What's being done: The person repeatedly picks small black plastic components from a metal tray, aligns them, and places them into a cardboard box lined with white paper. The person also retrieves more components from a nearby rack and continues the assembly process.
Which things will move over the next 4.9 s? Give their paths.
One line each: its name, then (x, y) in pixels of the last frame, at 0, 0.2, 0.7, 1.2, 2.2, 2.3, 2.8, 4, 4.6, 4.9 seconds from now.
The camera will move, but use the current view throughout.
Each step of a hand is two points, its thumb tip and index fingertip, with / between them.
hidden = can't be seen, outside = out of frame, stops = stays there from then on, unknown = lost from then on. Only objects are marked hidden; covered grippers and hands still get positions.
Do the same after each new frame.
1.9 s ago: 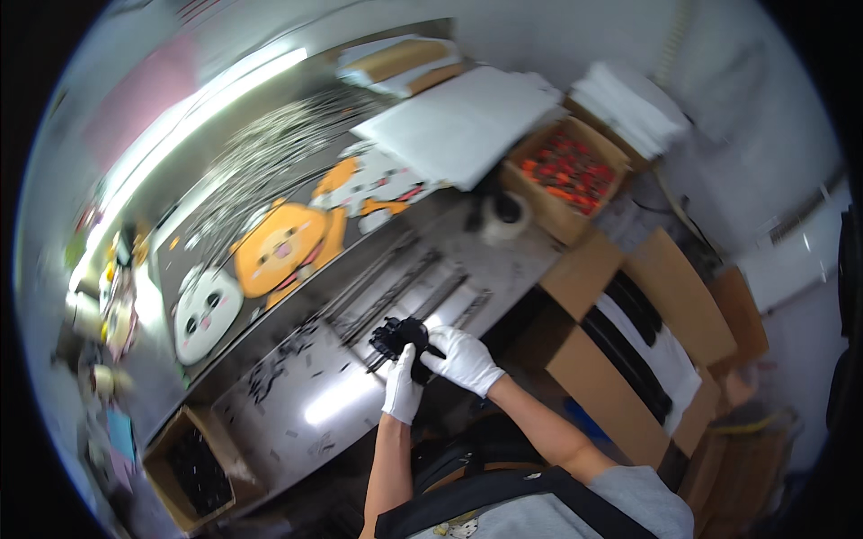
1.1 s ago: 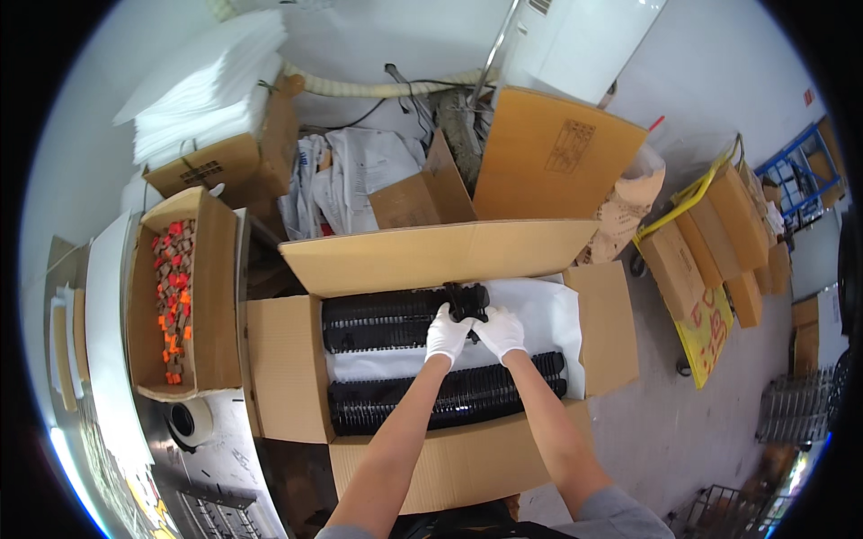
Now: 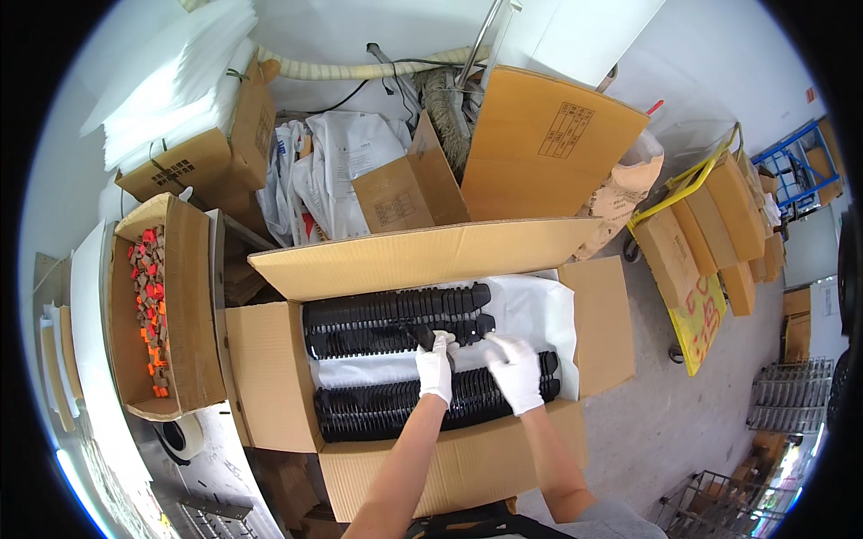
bunch of black plastic components: (456, 318) (466, 316) (478, 314) (475, 312) (469, 308) (469, 307) (476, 307) (473, 310) (476, 299) (433, 317)
left hand: (440, 333)/(447, 329) (467, 334)/(473, 332) (466, 341)/(471, 344) (451, 343)/(463, 337) (463, 338)/(468, 316) (461, 338)/(467, 317) (472, 334)/(474, 318) (444, 344)/(449, 341) (393, 419)/(407, 404) (345, 508)/(352, 495)
right hand: (478, 356)/(481, 340) (465, 362)/(467, 349) (493, 317)/(502, 317) (479, 316)/(491, 317) (491, 315)/(495, 307) (492, 317)/(496, 309) (501, 319)/(503, 317) (485, 308)/(500, 302) (485, 298)/(490, 294) (438, 315)/(437, 308)

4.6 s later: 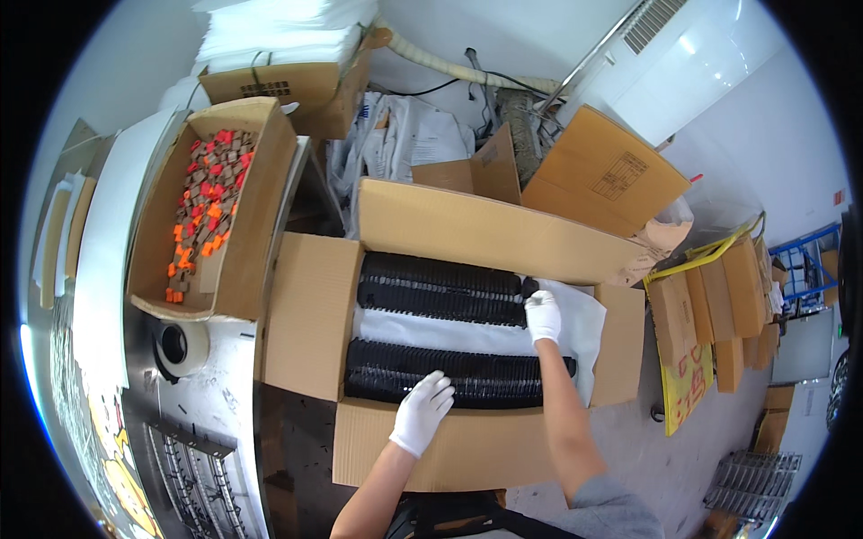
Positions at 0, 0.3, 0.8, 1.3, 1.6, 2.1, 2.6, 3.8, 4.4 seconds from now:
bunch of black plastic components: (516, 298) (486, 298) hidden hidden hidden hidden hidden hidden hidden
empty metal fixture tray: (200, 485) (200, 485) (207, 494) outside hidden hidden hidden hidden hidden
left hand: (424, 385)/(438, 375) (343, 470)/(352, 458) outside outside unknown
right hand: (525, 298)/(529, 297) (491, 296)/(491, 290) (221, 494)/(217, 480) outside unknown

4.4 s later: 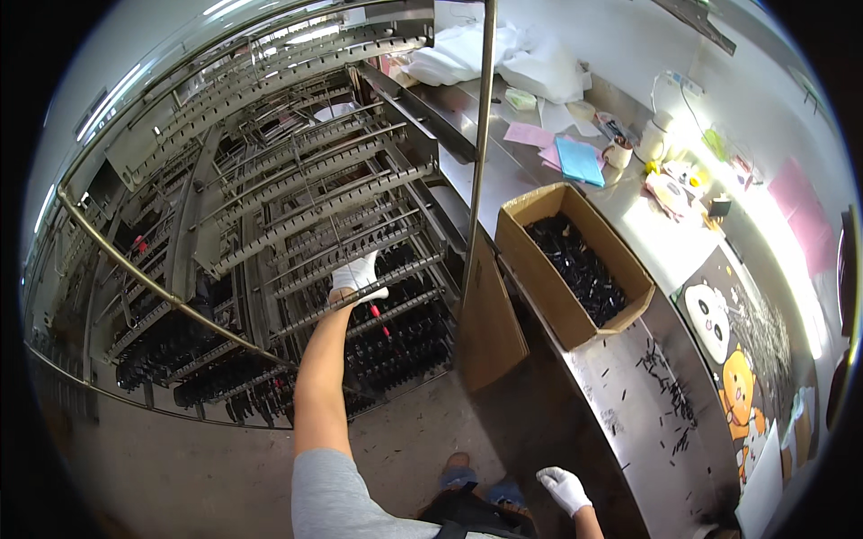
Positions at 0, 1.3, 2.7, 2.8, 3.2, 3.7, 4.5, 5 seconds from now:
metal fixture tray loaded with black components: (371, 299) (655, 408) (678, 473) (679, 473) (692, 471) stops
bunch of black plastic components: hidden hidden hidden hidden (674, 509) (685, 482) (680, 484) (673, 488)
left hand: (381, 297)/(375, 251) (659, 444)/(647, 410) (647, 521)/(673, 516) (648, 520)/(674, 515) (676, 522)/(677, 517) (665, 505)/(672, 500) (682, 497)/(680, 501) (675, 501)/(670, 507)
right hand: (542, 476)/(539, 475) outside (663, 533)/(654, 538) (664, 531)/(655, 535) (660, 520)/(658, 523) (681, 496)/(682, 494) (662, 520)/(658, 522) (674, 520)/(666, 523)

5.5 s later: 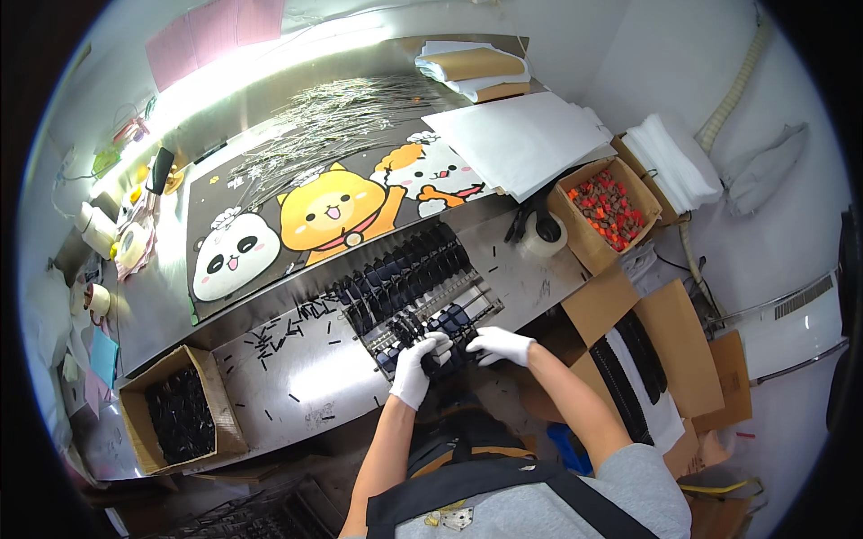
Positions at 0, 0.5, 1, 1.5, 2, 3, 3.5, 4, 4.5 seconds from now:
bunch of black plastic components: (415, 337) (425, 334) (399, 344) (377, 358) (356, 384) (377, 360) (402, 337) (400, 333) (459, 337)
left hand: (429, 339)/(440, 337) (440, 337)/(449, 340) (415, 341)/(415, 331) (402, 379)/(399, 354) (366, 390)/(377, 376) (394, 376)/(404, 367) (424, 349)/(426, 352) (424, 347)/(423, 341) (462, 352)/(461, 342)
right hand: (468, 342)/(469, 344) (464, 341)/(464, 353) (441, 365)/(440, 355) (405, 365)/(405, 349) (387, 393)/(392, 393) (448, 355)/(446, 354) (444, 351)/(448, 362) (429, 351)/(433, 338) (473, 360)/(483, 345)

